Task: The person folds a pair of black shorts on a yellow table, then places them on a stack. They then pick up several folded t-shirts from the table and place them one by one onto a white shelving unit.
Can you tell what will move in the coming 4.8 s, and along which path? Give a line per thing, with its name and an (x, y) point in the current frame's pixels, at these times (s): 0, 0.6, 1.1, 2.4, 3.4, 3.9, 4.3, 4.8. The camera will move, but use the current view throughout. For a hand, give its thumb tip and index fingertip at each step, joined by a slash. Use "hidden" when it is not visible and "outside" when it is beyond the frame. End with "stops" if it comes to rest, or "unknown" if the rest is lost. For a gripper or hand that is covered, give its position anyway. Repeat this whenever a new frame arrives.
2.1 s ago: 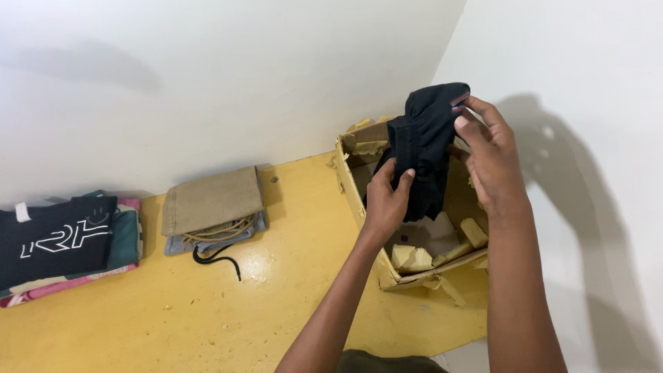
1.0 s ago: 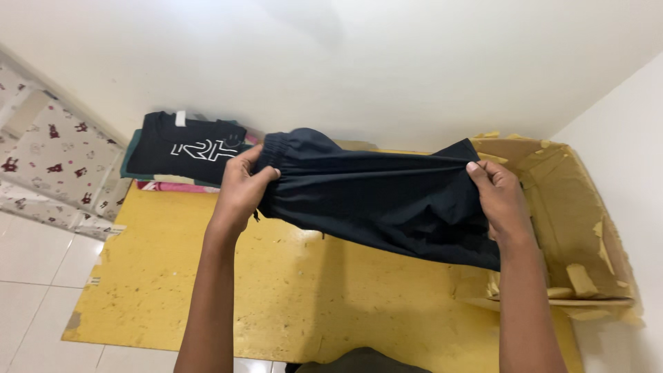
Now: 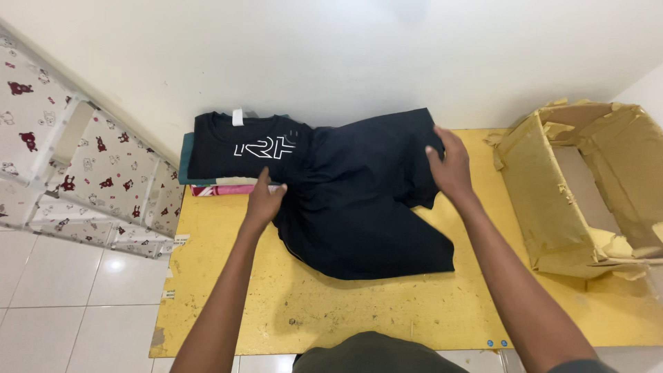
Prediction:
black shorts: (363, 197) (363, 200) (405, 186) (432, 207) (463, 216) (377, 204) (379, 208) (388, 197)
left hand: (285, 183)/(264, 165) (299, 227)/(285, 220) (294, 161)/(307, 170) (405, 200)/(380, 121) (416, 241)/(421, 209) (321, 199)/(325, 193) (312, 238)/(308, 232) (346, 203)/(348, 206)
right hand: (429, 148)/(437, 128) (425, 265)/(433, 266) (557, 172)/(531, 171) (458, 168)/(435, 145) (586, 103)/(572, 102) (364, 103)/(374, 70) (449, 232)/(457, 221) (427, 228)/(406, 240)

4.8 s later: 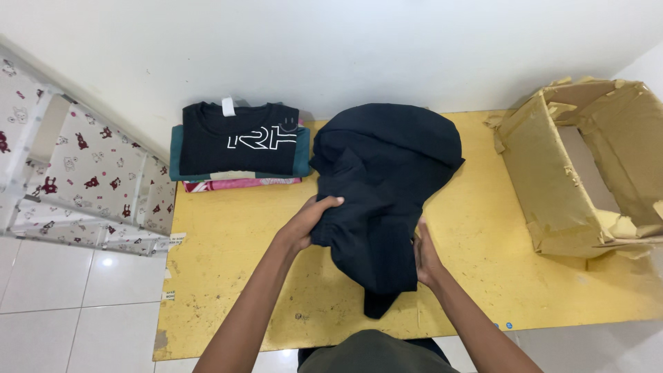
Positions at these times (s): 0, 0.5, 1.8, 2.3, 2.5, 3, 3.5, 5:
black shorts: (381, 192) (431, 205) (362, 169) (365, 209) (372, 214) (371, 221) (375, 231) (354, 182)
left hand: (341, 199)/(342, 202) (462, 118)/(469, 129) (272, 208)/(272, 205) (300, 253)/(297, 246) (304, 266)/(302, 254) (307, 282)/(297, 270) (305, 286)/(288, 302) (282, 186)/(289, 178)
right hand: (421, 221)/(400, 233) (391, 232)/(360, 237) (483, 179)/(476, 174) (472, 226)/(473, 232) (478, 232)/(482, 235) (469, 254)/(478, 261) (471, 251)/(481, 239) (343, 107)/(327, 106)

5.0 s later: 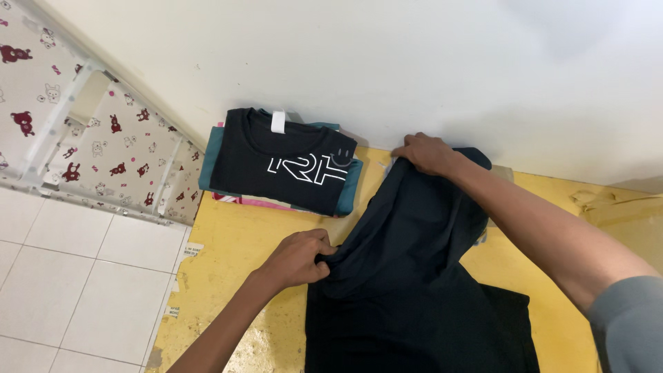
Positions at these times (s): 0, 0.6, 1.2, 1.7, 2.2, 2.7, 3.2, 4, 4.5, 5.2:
black shorts: (409, 271) (412, 294) (439, 323) (417, 325) (408, 327) (407, 337) (415, 341) (414, 328) (411, 323) (435, 323)
left hand: (319, 265)/(330, 251) (309, 235)/(312, 215) (303, 278)/(309, 262) (293, 289)/(300, 268) (309, 318)/(296, 302) (310, 299)/(284, 299) (325, 291)/(317, 295) (312, 279)/(301, 270) (318, 307)/(287, 289) (337, 337)/(307, 322)
right hand: (416, 158)/(395, 151) (499, 182)/(495, 167) (556, 338)/(568, 335) outside (496, 350)/(523, 342) (495, 311)/(507, 288) (498, 311)/(517, 293) (528, 268)/(530, 275) (510, 340)/(538, 324) (544, 361)/(561, 354)

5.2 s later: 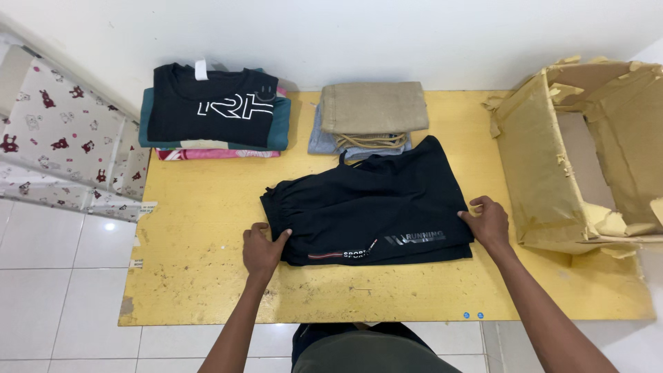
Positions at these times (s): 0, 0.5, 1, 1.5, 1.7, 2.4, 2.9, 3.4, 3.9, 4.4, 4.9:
black shorts: (371, 207) (374, 212) (370, 213) (367, 215) (361, 221) (359, 221) (359, 221) (359, 221) (359, 221) (362, 229) (363, 223)
left hand: (291, 232)/(266, 229) (281, 248)/(277, 255) (280, 241)/(266, 233) (272, 226)/(264, 232) (266, 227)/(250, 226) (320, 233)/(297, 195) (315, 246)/(298, 218) (343, 241)/(332, 213) (308, 226)/(300, 200) (270, 239)/(271, 216) (271, 215)/(273, 205)
right hand: (459, 215)/(471, 206) (469, 252)/(467, 246) (457, 263)/(452, 256) (404, 219)/(410, 191) (398, 227)/(406, 199) (399, 175)/(410, 152) (388, 222)/(395, 196) (364, 249)/(367, 220) (430, 208)/(444, 183) (417, 180)/(412, 161) (442, 175)/(434, 164)

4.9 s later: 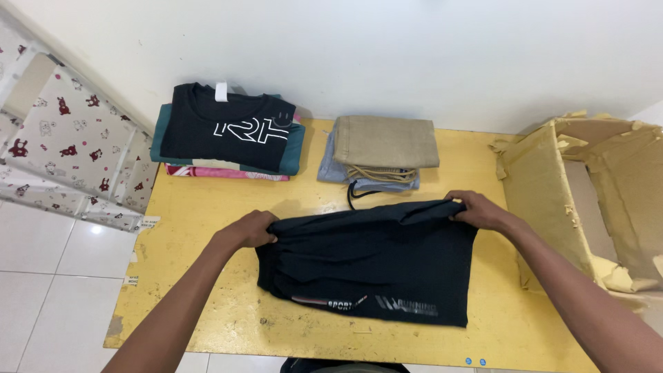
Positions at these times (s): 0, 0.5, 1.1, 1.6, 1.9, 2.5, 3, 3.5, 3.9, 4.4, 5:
black shorts: (371, 259) (391, 228) (387, 245) (384, 246) (382, 247) (380, 242) (384, 243) (383, 253) (380, 255) (378, 248) (378, 248)
left hand: (275, 241)/(278, 230) (282, 257)/(295, 240) (293, 233)/(278, 225) (272, 216)/(268, 219) (291, 218)/(272, 212) (280, 201)/(268, 202) (296, 261)/(280, 257) (300, 251)/(283, 250) (279, 240)/(269, 243) (347, 284)/(338, 232) (343, 266)/(335, 219)
right hand: (455, 217)/(446, 204) (499, 265)/(479, 239) (466, 296)/(469, 270) (430, 230)/(444, 203) (427, 227)/(437, 203) (439, 181)/(444, 170) (398, 277)/(412, 243) (390, 262)/(399, 233) (425, 248)/(443, 223) (384, 244)/(391, 216) (388, 234)/(391, 207)

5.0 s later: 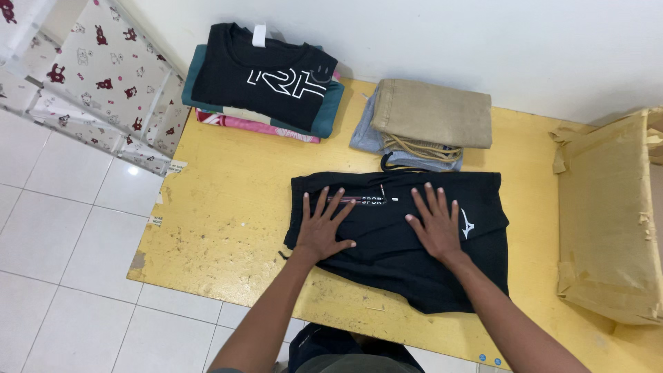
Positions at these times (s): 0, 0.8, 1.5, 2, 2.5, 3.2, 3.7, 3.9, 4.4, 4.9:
black shorts: (399, 238) (399, 238) (399, 238) (399, 238) (399, 238) (404, 215) (461, 220) (440, 235) (407, 235) (392, 239)
left hand: (357, 245)/(354, 196) (355, 241)/(340, 183) (362, 233)/(344, 183) (366, 258)/(372, 229) (443, 252)/(454, 228) (457, 160)/(458, 156) (496, 151)/(497, 145) (448, 161)/(456, 161) (380, 172)/(392, 174) (420, 205)/(434, 194)
right hand: (408, 218)/(416, 190) (450, 189)/(469, 169) (444, 237)/(466, 216) (438, 266)/(457, 242) (476, 273)/(504, 265) (475, 276)/(484, 276) (549, 283)/(562, 268) (495, 312)/(504, 280) (417, 318)/(412, 284) (398, 281)/(423, 255)

